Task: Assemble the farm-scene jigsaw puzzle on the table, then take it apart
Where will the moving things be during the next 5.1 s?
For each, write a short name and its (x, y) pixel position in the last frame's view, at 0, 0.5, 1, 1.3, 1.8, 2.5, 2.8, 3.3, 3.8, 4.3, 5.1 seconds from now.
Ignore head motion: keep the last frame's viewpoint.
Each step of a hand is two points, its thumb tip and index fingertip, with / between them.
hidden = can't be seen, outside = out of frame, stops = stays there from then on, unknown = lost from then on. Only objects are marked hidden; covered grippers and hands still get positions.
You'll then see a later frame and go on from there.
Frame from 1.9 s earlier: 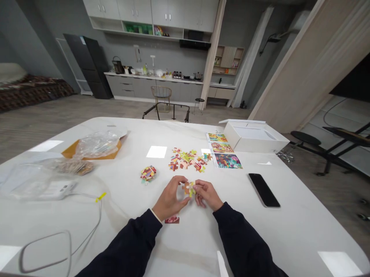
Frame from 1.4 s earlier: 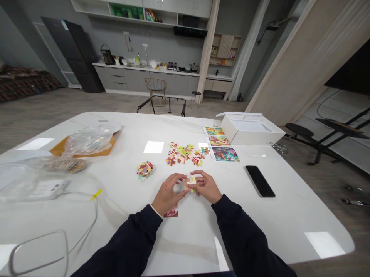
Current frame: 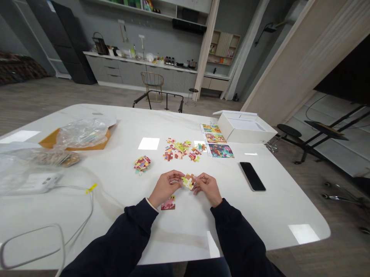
green and brown puzzle piece: (188, 182) (188, 182) (190, 184) (200, 188) (205, 201) stops
red and purple puzzle piece: (142, 162) (142, 162) (142, 162) (142, 162) (142, 162) (142, 162) (142, 162) (142, 162) (142, 162) (143, 163) (155, 164)
left hand: (183, 184)/(184, 178) (188, 189)/(190, 177) (189, 190)/(186, 184) (191, 194)/(189, 184) (188, 192)/(189, 186) (189, 192)/(189, 187) (188, 192)/(189, 186) (158, 166)/(154, 159) (145, 166)/(140, 158) (142, 166)/(140, 161) (154, 168)/(148, 162)
right hand: (194, 178)/(196, 182) (191, 182)/(196, 181) (190, 192)/(191, 178) (200, 197)/(202, 183) (205, 213)/(205, 195) (206, 208)/(206, 196) (207, 207)/(206, 195) (207, 208)/(207, 192) (210, 200)/(210, 190) (212, 198)/(211, 189) (217, 190)/(217, 182)

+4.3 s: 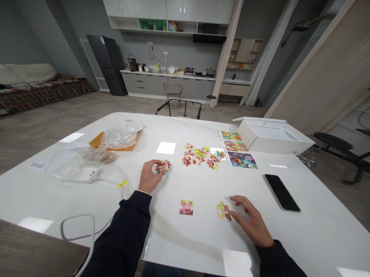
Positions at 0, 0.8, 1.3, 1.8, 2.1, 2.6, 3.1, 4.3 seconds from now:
red and purple puzzle piece: (164, 165) (176, 167) (208, 177) (204, 183) (203, 178) (202, 181) (203, 180) (200, 183)
left hand: (163, 169)/(162, 164) (175, 171)/(170, 165) (204, 182)/(200, 165) (204, 189)/(205, 180) (202, 185)/(200, 175) (202, 188)/(203, 177) (202, 186)/(203, 173) (193, 189)/(196, 181)
right hand: (232, 209)/(231, 200) (239, 202)/(238, 193) (207, 173)/(206, 169) (205, 180)/(207, 176) (208, 176)/(207, 178) (204, 181)/(207, 182) (205, 179)/(208, 181) (202, 182)/(205, 184)

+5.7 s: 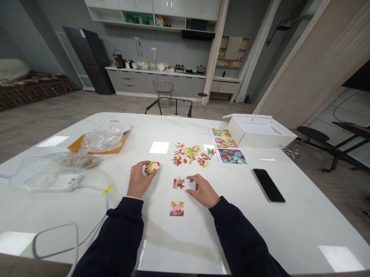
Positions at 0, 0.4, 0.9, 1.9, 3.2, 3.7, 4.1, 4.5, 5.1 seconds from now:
red and purple puzzle piece: (179, 183) (179, 183) (179, 183) (179, 183) (182, 178) stops
yellow and cream puzzle piece: (152, 167) (173, 173) (189, 179) (188, 187) (191, 186) (183, 188) stops
left hand: (155, 170)/(151, 164) (172, 178)/(169, 167) (190, 189)/(190, 175) (179, 193)/(184, 183) (181, 187)/(185, 177) (182, 195)/(184, 188) (181, 193)/(185, 187) stops
right hand: (189, 190)/(186, 179) (186, 187)/(186, 174) (194, 177)/(194, 172) (190, 184)/(192, 183) (195, 183)/(192, 180) (191, 186)/(190, 182) (189, 188)/(184, 178) stops

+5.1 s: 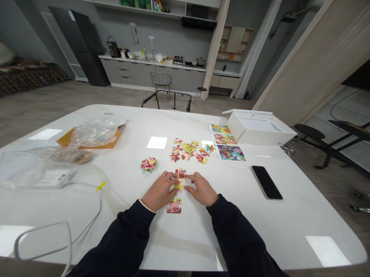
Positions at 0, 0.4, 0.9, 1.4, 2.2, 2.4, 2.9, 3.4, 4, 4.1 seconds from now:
red barn puzzle piece: (149, 163) (149, 163) (147, 164) (185, 179) (167, 158) (176, 163) (189, 178) stops
left hand: (177, 188)/(181, 185) (171, 178)/(173, 174) (152, 167)/(148, 160) (184, 187)/(189, 169) (170, 165)/(163, 162) (176, 170)/(169, 165) (187, 186)/(184, 177) (186, 187)/(181, 179) (184, 183)/(185, 178) (185, 183)/(185, 178)
right hand: (187, 187)/(182, 175) (188, 182)/(186, 171) (202, 171)/(202, 169) (188, 178)/(188, 178) (198, 169)/(197, 172) (195, 170)/(196, 173) (191, 174)/(191, 175) stops

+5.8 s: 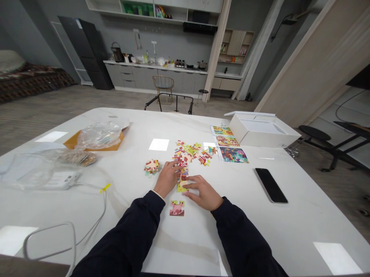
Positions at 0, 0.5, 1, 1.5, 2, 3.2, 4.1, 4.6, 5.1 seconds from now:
cream puzzle piece with red and yellow patches: (152, 165) (152, 165) (152, 165) (152, 165) (152, 165) (153, 164) (152, 164) (187, 174) (200, 181)
left hand: (179, 171)/(185, 168) (176, 172)/(184, 170) (179, 175)/(184, 170) (185, 164)/(186, 158) (187, 164)/(187, 157) (158, 167)/(154, 158) (155, 169)/(149, 162) (185, 178)/(182, 166) (198, 188)/(197, 178)
right hand: (185, 194)/(181, 188) (185, 194)/(181, 189) (184, 195)/(182, 189) (185, 195)/(182, 188) (200, 177)/(200, 167) (211, 176)/(210, 173) (210, 177)/(208, 175) (205, 176)/(200, 173) (202, 179)/(206, 181)

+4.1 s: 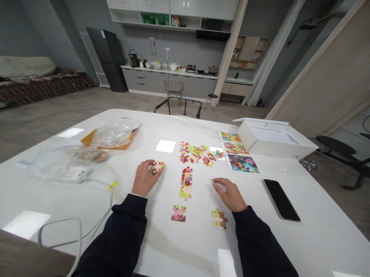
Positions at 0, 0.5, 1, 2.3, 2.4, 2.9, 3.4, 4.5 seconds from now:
cream puzzle piece with red and yellow patches: (157, 166) (191, 180) (203, 188) (202, 187) (201, 187) (200, 188) (201, 192) (203, 189)
left hand: (159, 171)/(155, 163) (188, 183)/(186, 171) (201, 195)/(200, 184) (198, 195)/(198, 176) (200, 195)/(197, 178) (195, 191)/(199, 179) (198, 197)/(196, 182) (200, 200)/(197, 188)
right hand: (214, 184)/(213, 182) (208, 183)/(204, 179) (205, 185)/(209, 188) (206, 184)/(209, 188) (205, 185)/(210, 189) (205, 185)/(206, 190) (204, 187)/(206, 191) (207, 185)/(206, 184)

